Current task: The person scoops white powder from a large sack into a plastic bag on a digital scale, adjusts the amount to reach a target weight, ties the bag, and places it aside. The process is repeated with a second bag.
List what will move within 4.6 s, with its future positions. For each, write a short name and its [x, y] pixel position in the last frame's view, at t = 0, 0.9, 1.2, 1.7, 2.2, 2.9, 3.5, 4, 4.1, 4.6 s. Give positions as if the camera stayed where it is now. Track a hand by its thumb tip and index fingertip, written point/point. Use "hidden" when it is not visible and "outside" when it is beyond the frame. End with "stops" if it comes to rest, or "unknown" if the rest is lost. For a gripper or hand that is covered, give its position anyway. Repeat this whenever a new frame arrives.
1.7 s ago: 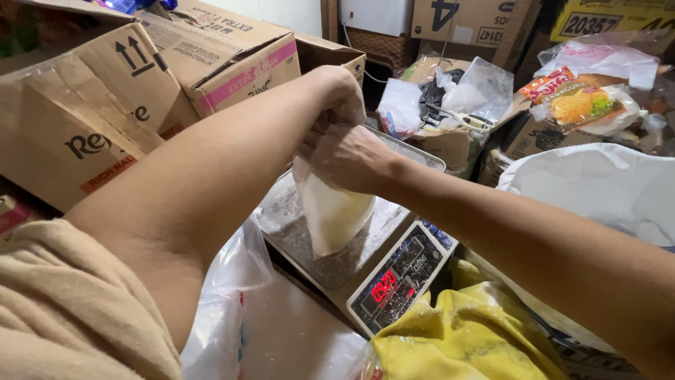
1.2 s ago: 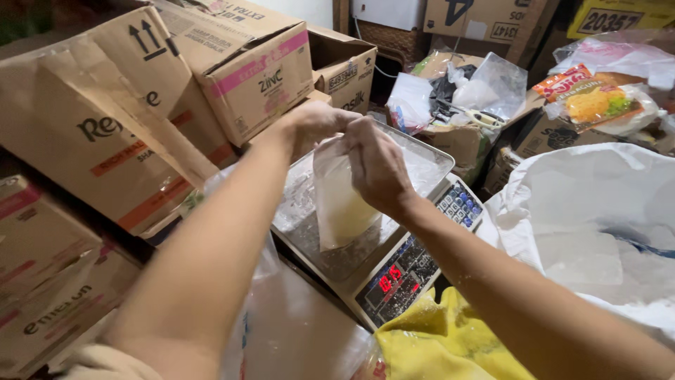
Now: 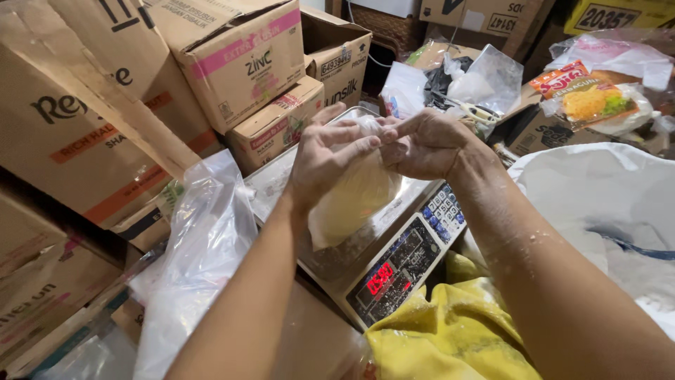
left hand: [376, 142]/[378, 131] [361, 130]/[359, 117] [355, 116]/[358, 114] [365, 133]/[368, 121] [338, 123]/[333, 110] [352, 132]/[356, 122] [366, 141]/[363, 131] [354, 133]/[353, 133] [349, 132]/[350, 131] [354, 116]/[349, 117]
right hand: [384, 130]/[369, 117] [373, 146]/[374, 125] [362, 135]/[362, 111] [364, 129]/[364, 113] [360, 125]/[389, 108] [369, 128]/[383, 93] [378, 128]/[403, 92] [369, 148]/[358, 117] [365, 142]/[356, 122] [362, 127]/[363, 133]

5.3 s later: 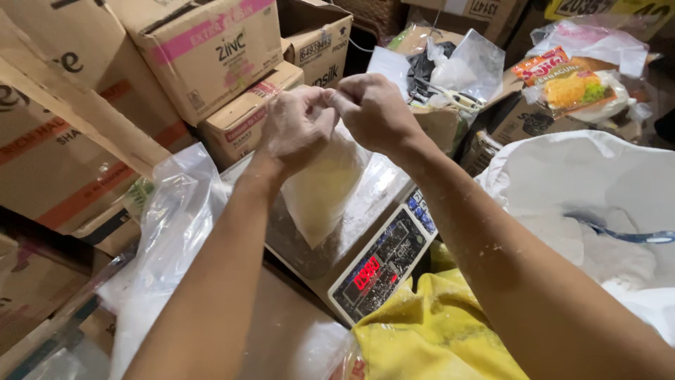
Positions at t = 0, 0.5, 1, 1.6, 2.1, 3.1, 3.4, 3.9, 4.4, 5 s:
filled plastic bag of white powder: [322, 185] [323, 180] [324, 190] [323, 221] [317, 171] [385, 183] [541, 190] outside outside outside
left hand: [330, 106]/[333, 100] [325, 111]/[334, 122] [334, 98]/[339, 103] [345, 115]/[353, 128] [242, 82]/[264, 70] [316, 159]/[334, 172] [445, 142]/[454, 160] outside outside outside
right hand: [330, 91]/[330, 106] [336, 85]/[344, 105] [324, 104]/[326, 105] [303, 114]/[312, 109] [320, 151]/[358, 113] [380, 92]/[400, 105] [615, 69]/[626, 92] outside outside outside

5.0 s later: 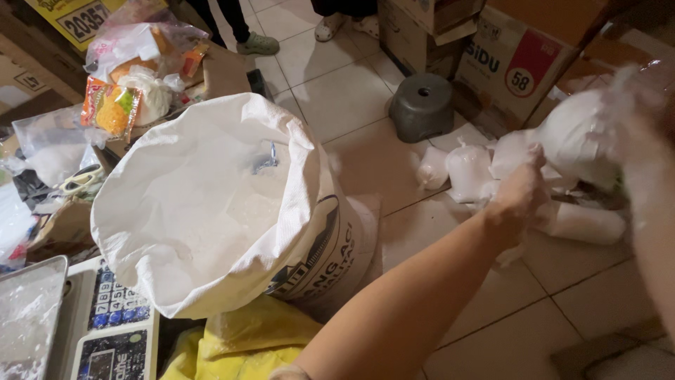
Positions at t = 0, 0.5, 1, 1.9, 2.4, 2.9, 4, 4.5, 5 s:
filled plastic bag of white powder: [583, 137] [536, 155] [536, 155] hidden hidden hidden hidden hidden hidden
left hand: [536, 149]/[550, 163] [500, 175]/[512, 185] [413, 169]/[422, 167] outside outside outside outside outside outside
right hand: [598, 82]/[600, 77] [519, 139]/[516, 129] [415, 133]/[412, 125] outside/[76, 371] outside outside outside outside outside

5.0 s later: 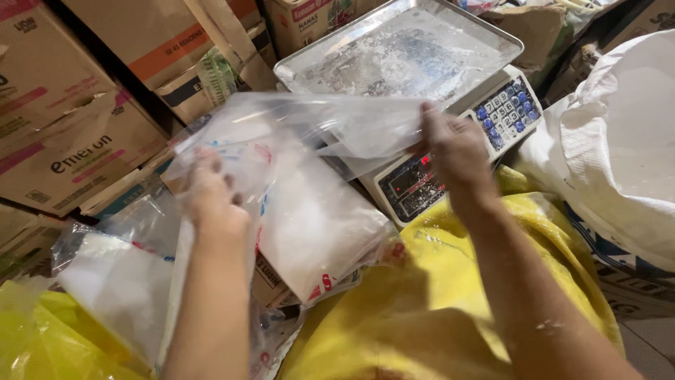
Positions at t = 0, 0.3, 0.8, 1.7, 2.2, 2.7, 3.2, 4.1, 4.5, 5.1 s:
clear plastic bag: [343, 127] [421, 69] [449, 104] [499, 112] [513, 92] [513, 126] [518, 181] [532, 181] [549, 155] [539, 138]
narrow pack of clear plastic bags: [211, 227] [211, 216] [235, 228] stops
left hand: [208, 159]/[211, 160] [130, 177]/[130, 192] [325, 86]/[379, 117] [471, 18]/[492, 25] [489, 146]/[484, 157] [562, 169]/[539, 187] [568, 204]/[539, 224] [476, 147]/[494, 154] [464, 108]/[498, 115] [461, 128]/[453, 107]
right hand: [427, 105]/[415, 142] [528, 77]/[502, 73] [526, 116]/[519, 126] [557, 138]/[539, 137] [562, 105]/[537, 108] [504, 226]/[511, 168] [542, 220]/[512, 224] [601, 201]/[600, 202] [643, 154]/[603, 149] [616, 147]/[605, 136]

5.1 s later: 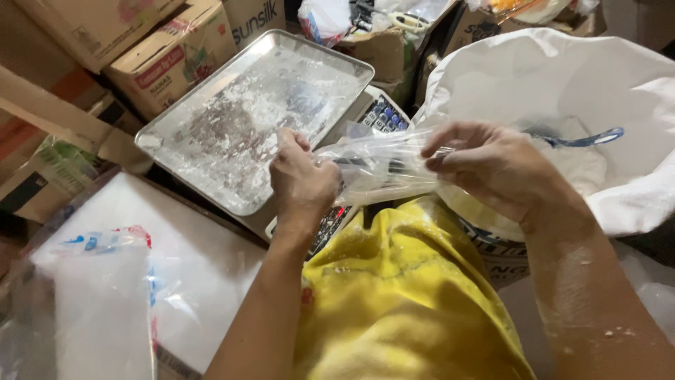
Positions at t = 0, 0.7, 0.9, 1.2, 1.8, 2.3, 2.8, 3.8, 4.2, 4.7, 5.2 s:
clear plastic bag: [382, 164] [409, 122] [402, 106] [415, 92] [414, 102] [430, 106] [422, 108] [421, 107] [420, 104] [426, 108] [446, 123]
translucent plastic scoop: [497, 160] [497, 160] [497, 160] [497, 160] [483, 165] [475, 168] [469, 159] [461, 162] [460, 180] [478, 178] [553, 107]
left hand: [318, 166]/[305, 148] [365, 128]/[389, 94] [364, 111]/[375, 94] [376, 97]/[387, 73] [375, 109]/[387, 88] [393, 116]/[403, 94] [379, 115]/[395, 93] [380, 118]/[393, 99] [380, 115]/[395, 100] [385, 103]/[393, 76] [458, 81]/[461, 92]
right hand: [436, 161]/[427, 153] [466, 111]/[464, 80] [490, 113]/[498, 108] [436, 162]/[452, 149] [495, 108]/[477, 115] [461, 169]/[510, 135] [478, 175]/[486, 133] [459, 183]/[483, 142] [468, 188]/[466, 172] [508, 161]/[506, 169] [609, 94]/[606, 105]

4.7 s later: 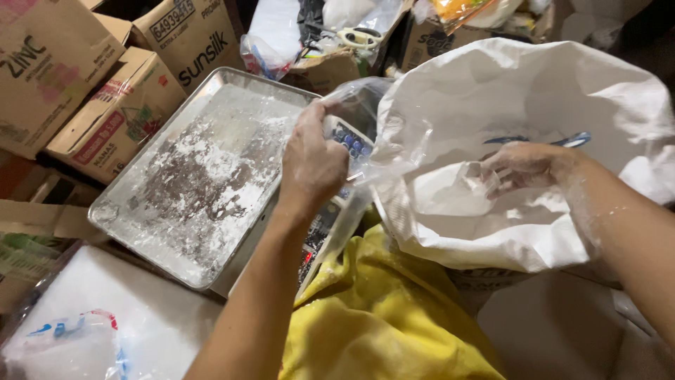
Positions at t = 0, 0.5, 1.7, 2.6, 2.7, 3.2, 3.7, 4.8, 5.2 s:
clear plastic bag: [371, 148] [397, 160] [405, 166] [371, 181] [377, 166] [381, 168] [377, 153] [380, 159] [384, 158]
translucent plastic scoop: [454, 190] [528, 120] [490, 58] [440, 85] [485, 62] [457, 139] [436, 162] [456, 170] [443, 170]
left hand: [324, 153]/[332, 117] [400, 116]/[407, 124] [405, 104]/[400, 32] [344, 129]/[342, 58] [343, 130]/[341, 60] [344, 139]/[346, 73] [335, 143]/[341, 74] [340, 143]/[345, 79] [344, 144]/[349, 80]
right hand: [479, 173]/[479, 180] [571, 99]/[571, 107] [426, 88]/outside [468, 54]/outside [522, 33]/outside [462, 173]/[466, 113] [449, 168]/[440, 146] [469, 173]/[471, 164] [450, 192]/[440, 154]

